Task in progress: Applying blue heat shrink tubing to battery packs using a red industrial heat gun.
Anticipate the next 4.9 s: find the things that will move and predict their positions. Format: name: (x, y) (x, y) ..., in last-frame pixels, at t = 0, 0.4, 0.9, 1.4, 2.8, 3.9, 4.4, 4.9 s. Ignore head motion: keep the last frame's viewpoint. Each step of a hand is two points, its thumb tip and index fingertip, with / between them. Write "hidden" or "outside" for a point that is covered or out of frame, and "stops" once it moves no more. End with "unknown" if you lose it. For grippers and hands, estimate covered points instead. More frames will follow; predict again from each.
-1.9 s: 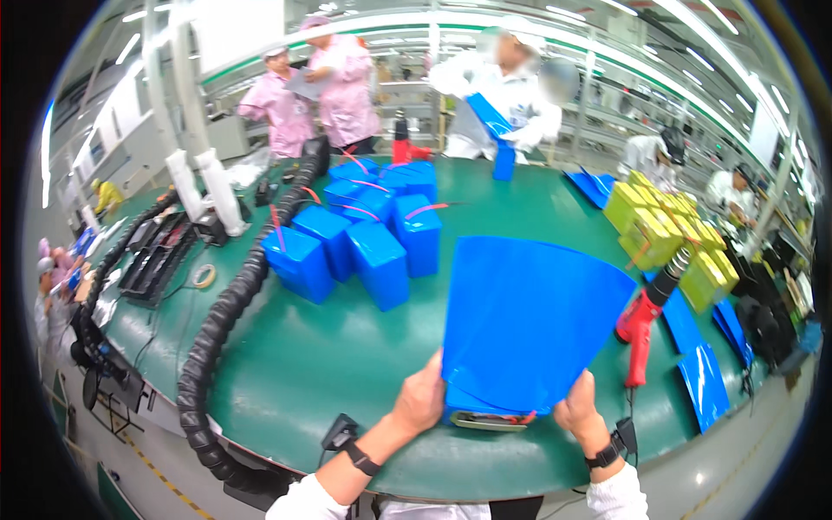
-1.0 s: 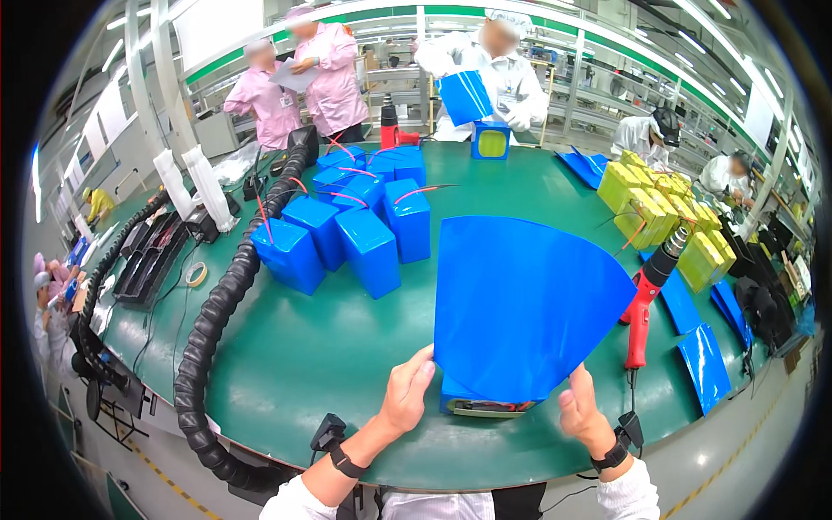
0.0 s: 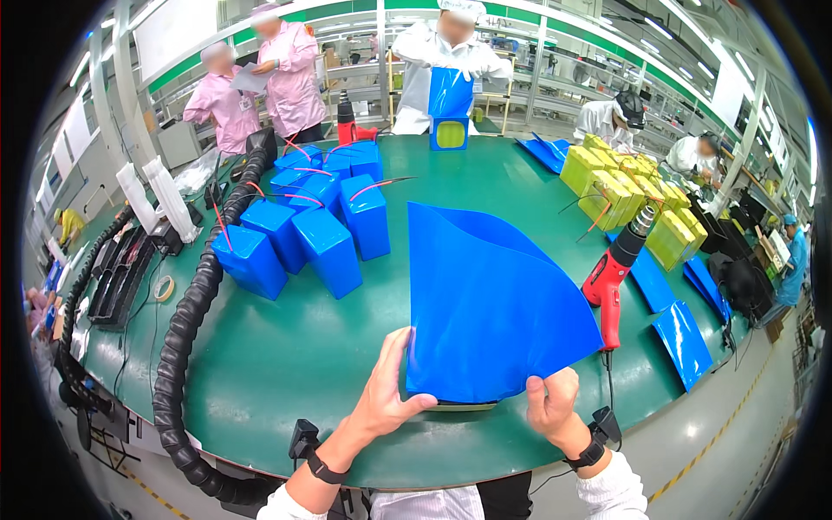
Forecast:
blue heat shrink sleeve: (494, 309) (492, 311) (485, 315) (490, 324) (488, 349) (463, 373) (497, 348) (442, 374)
battery pack with red and black wires: (465, 406) (465, 406) (465, 406) hidden hidden (456, 381) (448, 379) (440, 376)
left hand: (439, 394)/(413, 327) (434, 393)/(410, 330) (409, 395)/(394, 313) (447, 404)/(411, 322) (441, 417)/(414, 332) (446, 428)/(414, 352) (453, 425)/(440, 365) (442, 423)/(434, 377)
right hand: (529, 379)/(528, 373) (536, 382)/(523, 357) (549, 376)/(509, 340) (534, 370)/(505, 345) (534, 413)/(532, 365) (505, 367)/(523, 323) (404, 378)/(412, 364) (501, 323)/(496, 316)

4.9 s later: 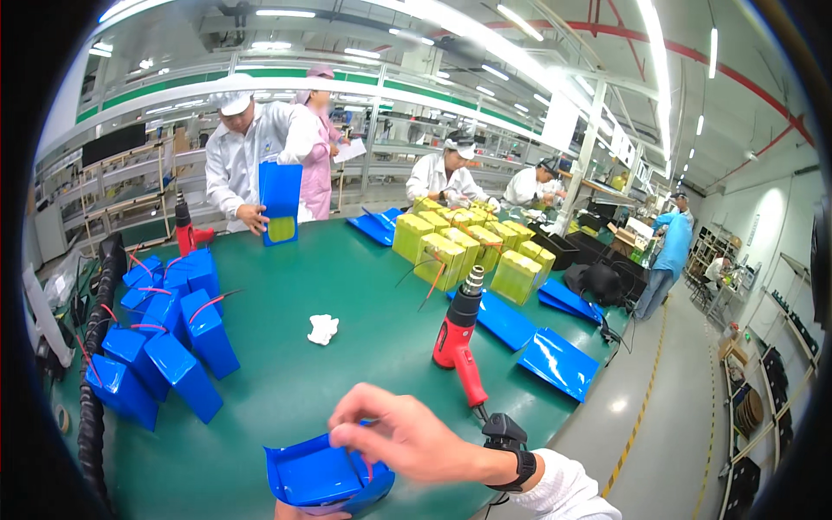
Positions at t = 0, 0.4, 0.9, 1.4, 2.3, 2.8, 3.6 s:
blue heat shrink sleeve: (325, 476) (325, 456) (336, 443) (302, 421) (310, 433) (307, 434) (374, 448)
battery pack with red and black wires: (322, 481) (325, 464) (314, 445) (304, 425) (312, 435) (311, 436) (369, 451)
left hand: (347, 519)/(320, 480) (345, 515)/(327, 493) (338, 518)/(324, 501) (309, 459)/(284, 436) (328, 493)/(274, 448) (311, 483)/(270, 451) (369, 508)/(335, 481)
right hand: (341, 437)/(336, 430) (400, 397)/(414, 381) (385, 495)/(379, 458) (333, 461)/(350, 433) (354, 482)/(355, 437) (357, 460)/(351, 428) (457, 434)/(432, 432)

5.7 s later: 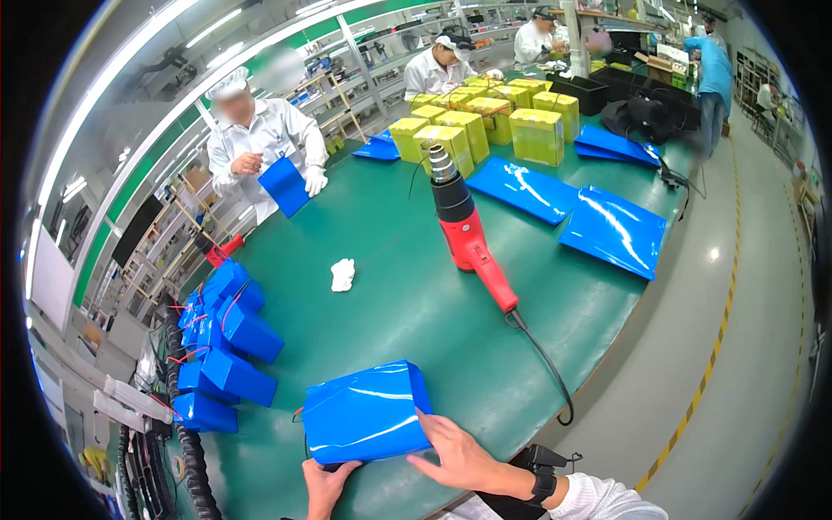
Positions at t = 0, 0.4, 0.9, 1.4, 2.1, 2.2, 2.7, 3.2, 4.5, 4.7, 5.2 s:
red heat gun: (463, 235) (463, 235) (460, 238) (533, 228) (638, 253) (639, 260) (691, 276) (610, 328) (498, 341) (465, 355) (430, 374)
left hand: (358, 462)/(351, 458) (351, 461)/(338, 455) (355, 455)/(341, 445) (356, 459)/(339, 447) (359, 458)/(343, 443) (362, 458)/(345, 442) (366, 460)/(350, 446) (344, 463)/(325, 449) (296, 434)/(309, 424) (310, 430)/(321, 419) (321, 426)/(335, 417)
right hand: (412, 459)/(415, 409) (489, 314)/(502, 295) (469, 252)/(465, 273) (547, 254)/(536, 270) (645, 284)/(635, 293) (649, 285)/(638, 297) (682, 306)/(690, 295) (611, 360)/(632, 333) (488, 362)/(454, 379) (450, 378)/(434, 398) (432, 395)/(434, 412)

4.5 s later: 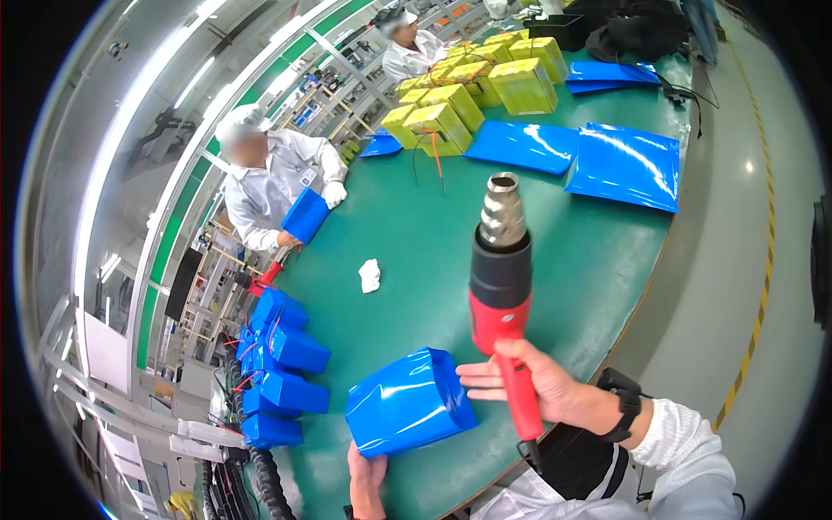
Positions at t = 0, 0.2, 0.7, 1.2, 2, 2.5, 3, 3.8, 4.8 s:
blue heat shrink sleeve: (408, 403) (412, 402) (422, 399) (425, 396) (413, 403) (407, 404) stops
battery pack with red and black wires: (408, 403) (407, 404) (411, 404) (425, 396) (413, 403) (407, 404) stops
red heat gun: (501, 316) (483, 330) (465, 348) (459, 354) (621, 279) (581, 277) (570, 275) (580, 299) (606, 371)
left hand: (355, 433)/(367, 420) (367, 426)/(377, 414) (377, 421)/(390, 410) (381, 419)/(393, 407) (340, 439)/(369, 421) (356, 441)/(366, 422) stops
right hand: (506, 336)/(483, 357) (477, 357)/(468, 379) (461, 377)/(468, 393) (457, 381)/(463, 394) (628, 313)/(645, 289) (600, 310)/(624, 279) (591, 309)/(615, 285) (592, 333)/(613, 299) (613, 400)/(640, 359)

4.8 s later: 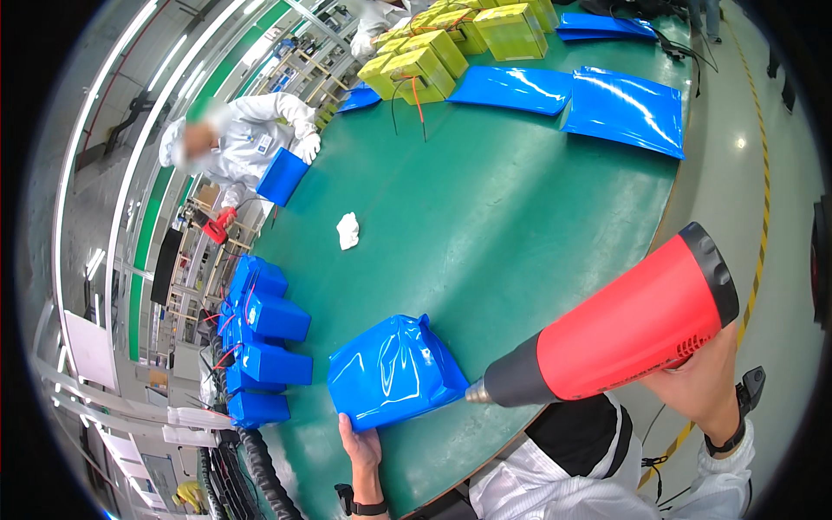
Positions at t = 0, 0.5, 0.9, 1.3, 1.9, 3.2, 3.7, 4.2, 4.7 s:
blue heat shrink sleeve: (394, 373) (391, 373) (390, 371) (396, 370) (409, 374) (429, 377) (424, 380) (443, 354) (461, 331)
battery pack with red and black wires: (394, 373) (391, 373) (390, 371) (396, 370) (409, 374) (429, 377) (424, 380) (443, 354) (461, 331)
red heat gun: (618, 329) (612, 327) (591, 259) (547, 214) (617, 268) (675, 317) (654, 339) (681, 339) (706, 339)
left hand: (337, 415)/(351, 393) (337, 414)/(351, 392) (339, 414)/(352, 391) (346, 414)/(362, 393) (393, 434)/(397, 405) (450, 443)/(444, 449) (435, 444)/(432, 451) (493, 447)/(484, 416) (383, 327)/(379, 302)
right hand: (627, 363)/(656, 315) (629, 364)/(650, 325) (611, 299)/(637, 259) (573, 254)/(594, 213) (634, 302)/(659, 253) (687, 355)/(713, 309) (663, 366)/(688, 340) (688, 371)/(709, 347) (709, 372)/(728, 355)

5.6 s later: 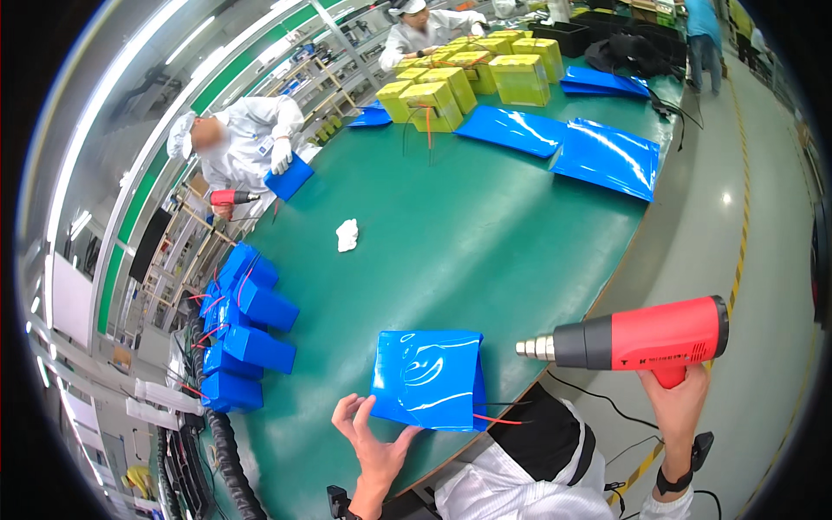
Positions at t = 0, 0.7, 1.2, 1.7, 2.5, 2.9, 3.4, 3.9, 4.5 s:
blue heat shrink sleeve: (428, 378) (428, 358) (419, 336) stops
battery pack with red and black wires: (428, 378) (428, 358) (419, 336) stops
red heat gun: (643, 337) (617, 271) (640, 310) (630, 341) (645, 311) (624, 290) (604, 272) (581, 225) (577, 208)
left hand: (420, 424)/(367, 397) (425, 409)/(382, 383) (476, 402)/(501, 375) (482, 377)/(489, 368) (524, 415)/(544, 383) (535, 413)/(552, 381) (537, 413)/(554, 382) (537, 411)/(552, 384) (532, 403)/(551, 373)
right hand: (645, 366)/(663, 351) (626, 305)/(649, 281) (649, 339)/(667, 321) (637, 370)/(659, 346) (658, 344)/(685, 308) (641, 325)/(677, 266) (632, 298)/(661, 254) (612, 256)/(634, 215) (607, 236)/(629, 198)

